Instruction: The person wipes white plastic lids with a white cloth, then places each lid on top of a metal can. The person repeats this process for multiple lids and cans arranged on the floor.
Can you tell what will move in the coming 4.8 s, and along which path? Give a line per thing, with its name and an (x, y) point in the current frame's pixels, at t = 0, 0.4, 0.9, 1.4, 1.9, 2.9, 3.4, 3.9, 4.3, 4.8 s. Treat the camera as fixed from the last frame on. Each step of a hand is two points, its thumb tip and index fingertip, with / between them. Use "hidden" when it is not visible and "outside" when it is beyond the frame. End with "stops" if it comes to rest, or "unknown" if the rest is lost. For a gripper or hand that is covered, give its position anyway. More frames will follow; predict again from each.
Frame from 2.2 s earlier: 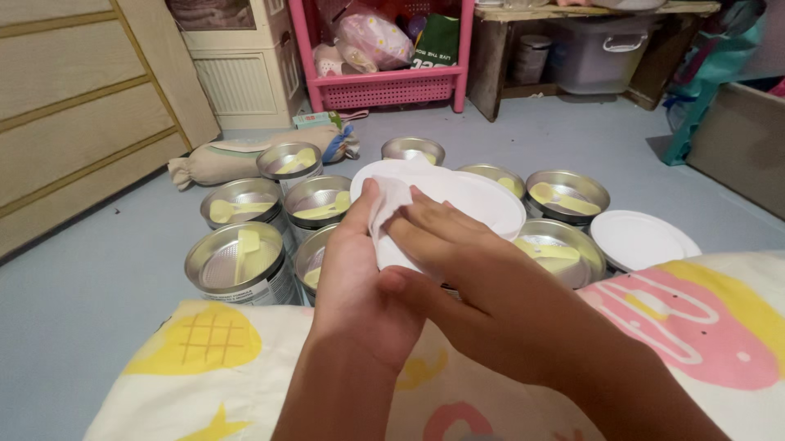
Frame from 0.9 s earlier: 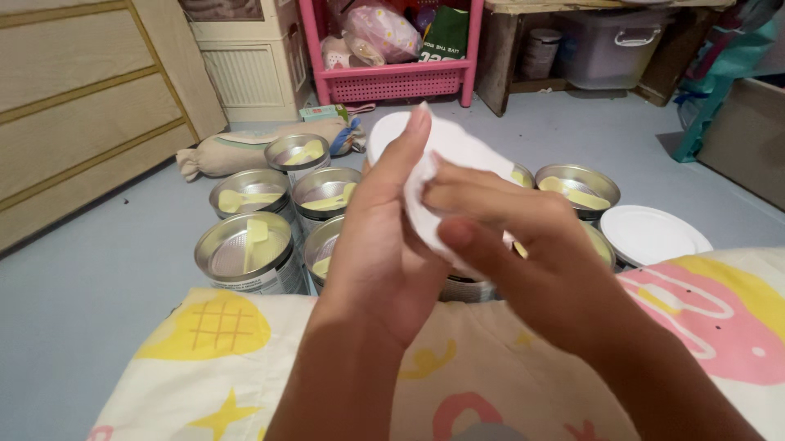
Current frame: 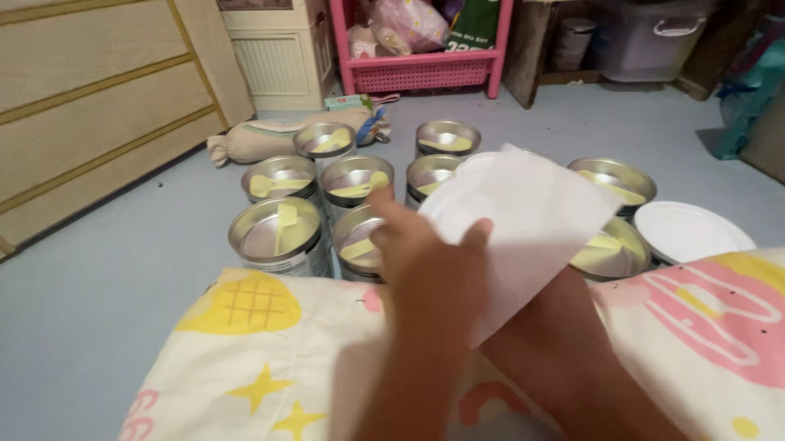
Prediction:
white cloth: (527, 227) (514, 193) (548, 199) (488, 198) (489, 318) (480, 254) (474, 210) (436, 229) (440, 232) (426, 220)
white plastic lid: (460, 220) (472, 234) (465, 234) (476, 231) (486, 228) (474, 234) (421, 231) (414, 245) (441, 261) (397, 255)
stack of white plastic lids: (481, 162) (481, 162) (481, 162) (481, 162) (481, 162) (481, 162) (481, 162) (481, 162) (481, 162) (572, 218)
left hand: (480, 222)/(385, 180) (552, 205)/(488, 183) (611, 224)/(515, 194) (534, 249)/(502, 238) (441, 241)/(459, 227) (535, 218)/(405, 203) (373, 179)/(455, 188) (353, 198)/(468, 203) (432, 223)/(455, 228) (370, 210)/(395, 200)
right hand: (519, 241)/(475, 220) (549, 226)/(476, 218) (613, 206)/(476, 197) (612, 182)/(459, 210) (564, 199)/(522, 197) (536, 216)/(480, 207) (458, 281)/(437, 200) (433, 293)/(433, 222) (457, 272)/(490, 170) (568, 277)/(572, 199)

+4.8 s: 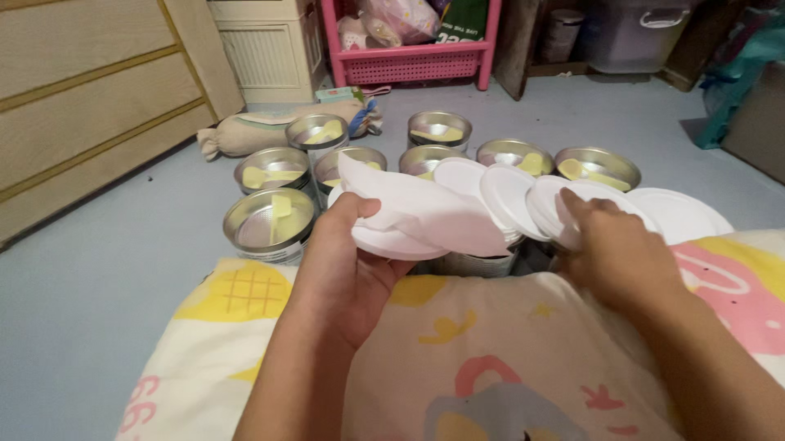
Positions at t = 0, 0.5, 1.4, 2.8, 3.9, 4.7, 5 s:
white cloth: (423, 208) (415, 176) (485, 87) (347, 195) (428, 280) (382, 263) (388, 184)
white plastic lid: (395, 243) (402, 209) (455, 142) (328, 249) (384, 321) (348, 315) (373, 233)
stack of white plastic lids: (564, 206) (577, 166) (488, 196) (463, 205) (481, 357) (467, 356) (466, 349)
white plastic lid: (513, 200) (513, 200) (513, 200) (513, 200) (560, 215) (454, 299) (449, 304)
left hand: (368, 199)/(392, 189) (367, 173)/(383, 168) (415, 117)/(447, 114) (301, 221)/(359, 198) (359, 275)/(412, 265) (325, 270)/(378, 248) (354, 213)/(374, 215)
right hand: (560, 264)/(564, 187) (576, 213)/(596, 147) (471, 244)/(466, 188) (491, 286)/(465, 200) (541, 244)/(556, 224) (499, 320)/(477, 323) (499, 320)/(482, 323)

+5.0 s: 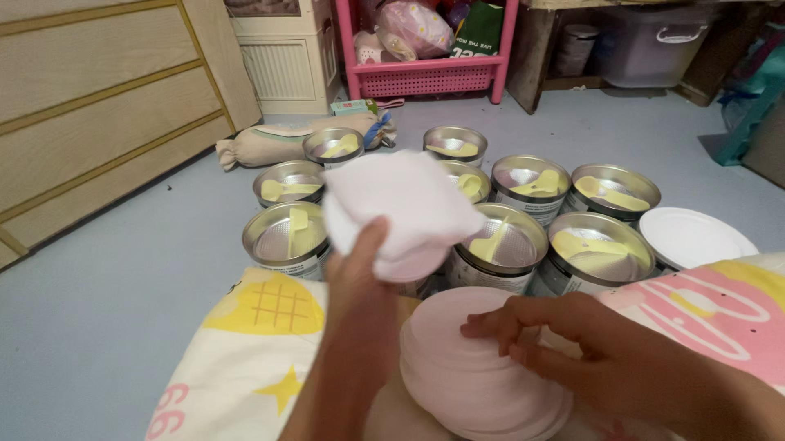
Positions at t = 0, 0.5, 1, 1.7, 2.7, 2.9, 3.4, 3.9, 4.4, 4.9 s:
white cloth: (405, 202) (493, 258) (597, 186) hidden (498, 288) (467, 284) (512, 312) (559, 341) stops
white plastic lid: (390, 251) (469, 295) (491, 284) (499, 273) (587, 246) (599, 240) (599, 240) (599, 240) (593, 242) (601, 242)
stack of white plastic lids: (481, 367) (501, 394) stops
left hand: (371, 230)/(389, 231) (477, 277)/(476, 273) (468, 269)/(487, 276) (470, 252)/(496, 272) (454, 305)/(449, 286) (440, 302)/(435, 281) (513, 269)/(516, 270) (567, 268)/(562, 262) (551, 276)/(571, 253) (543, 279)/(568, 252)
right hand: (515, 340)/(497, 342) (538, 267)/(525, 276) (614, 204)/(621, 199) (569, 258)/(539, 263) (574, 274)/(555, 224) (537, 350)/(496, 295) (536, 390)/(492, 341) (579, 279)/(566, 289) (607, 297)/(604, 272) (616, 224)/(599, 211)

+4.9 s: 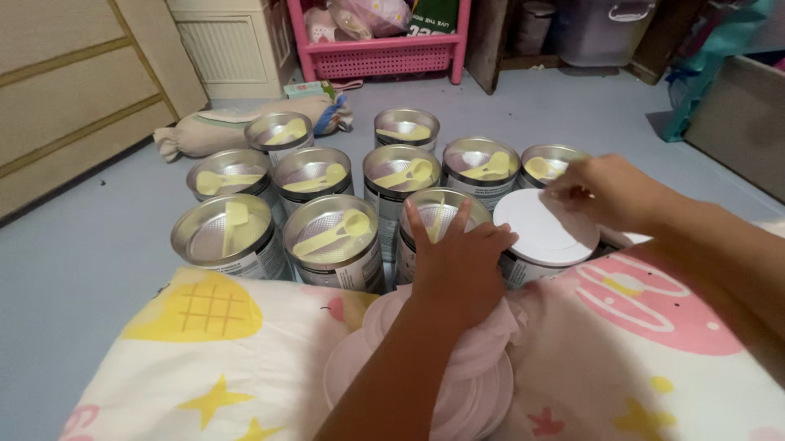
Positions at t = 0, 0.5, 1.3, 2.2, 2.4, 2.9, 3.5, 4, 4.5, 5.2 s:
white cloth: (493, 333) (493, 333) (493, 333) (493, 333) (493, 333) (493, 333) (493, 333) (493, 333) (442, 330) (460, 333)
white plastic lid: (545, 225) (540, 231) (539, 231) (539, 228) (536, 228) (540, 228) (540, 233) (535, 238) stops
stack of white plastic lids: (456, 386) (456, 386) (456, 386) (456, 386) (456, 386) (456, 386) (456, 386) (456, 386) (456, 386) (438, 406)
left hand: (487, 266)/(511, 237) (489, 264)/(506, 243) (499, 267)/(499, 253) (492, 257)/(512, 241) (500, 263)/(513, 241) (497, 264)/(511, 247) (503, 270)/(511, 242) (494, 216)/(488, 201) (422, 227)/(422, 240) (420, 371)/(385, 369)
right hand: (560, 206)/(544, 193) (564, 207)/(551, 200) (565, 207)/(550, 201) (585, 260)/(560, 204) (576, 254)/(558, 204) (579, 256)/(544, 194) (580, 260)/(484, 220) (561, 269)/(506, 216) (453, 336)/(469, 295) (480, 324)/(462, 288)

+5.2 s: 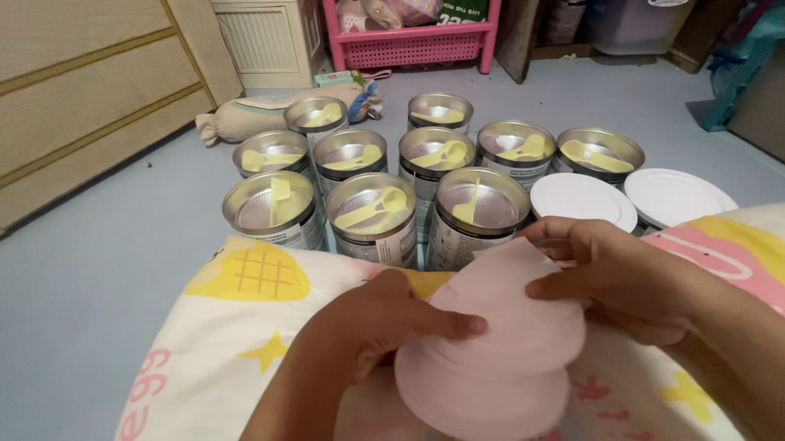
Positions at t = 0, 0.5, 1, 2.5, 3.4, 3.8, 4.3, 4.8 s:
white cloth: (509, 294) (527, 258) (586, 212) (579, 217) (578, 218) (580, 214) (580, 218) (589, 218)
stack of white plastic lids: (481, 367) (475, 350) (469, 276) (579, 385) (529, 393) (517, 380) (488, 350) (473, 362)
left hand: (472, 324)/(432, 329) (455, 319)/(447, 308) (467, 292)/(431, 215) (555, 440)/(533, 334) (534, 433)/(533, 352) (517, 400)/(508, 301) (464, 358)/(473, 306) (463, 334)/(453, 310)
right hand: (528, 287)/(509, 255) (552, 253)/(546, 226) (598, 215)/(616, 193) (592, 217)/(596, 195) (596, 219)/(597, 195) (596, 215)/(600, 196) (591, 221)/(599, 202) (602, 222)/(606, 202)

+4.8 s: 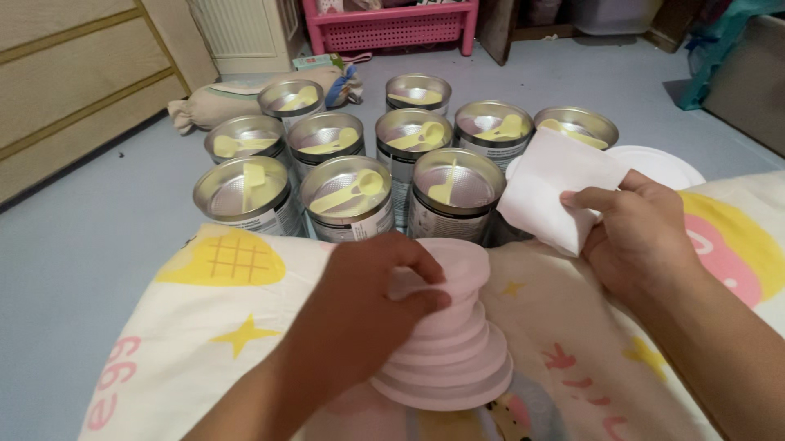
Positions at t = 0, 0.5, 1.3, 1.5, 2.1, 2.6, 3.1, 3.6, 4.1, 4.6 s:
white cloth: (558, 189) (554, 191) (560, 166) (571, 129) (449, 120) (435, 146) (421, 141) (448, 153) (447, 153) (458, 160)
white plastic lid: (439, 265) (428, 252) (377, 150) (454, 156) (426, 145) (433, 197) (417, 199) (434, 206) stops
left hand: (434, 304)/(424, 282) (445, 288)/(416, 282) (330, 150)/(341, 152) (387, 153)/(400, 149) (430, 109)/(435, 99) (391, 149)/(456, 137) (391, 160)/(434, 161) (390, 161)/(443, 158) (393, 168)/(442, 169) (378, 177)/(427, 174)
right hand: (570, 191)/(574, 172) (567, 195)/(572, 177) (583, 167)/(587, 164) (579, 144)/(573, 148) (455, 179)/(443, 141) (436, 243)/(436, 148) (432, 257)/(433, 163) (438, 242)/(450, 155) (449, 215)/(444, 153) (461, 198)/(452, 173)

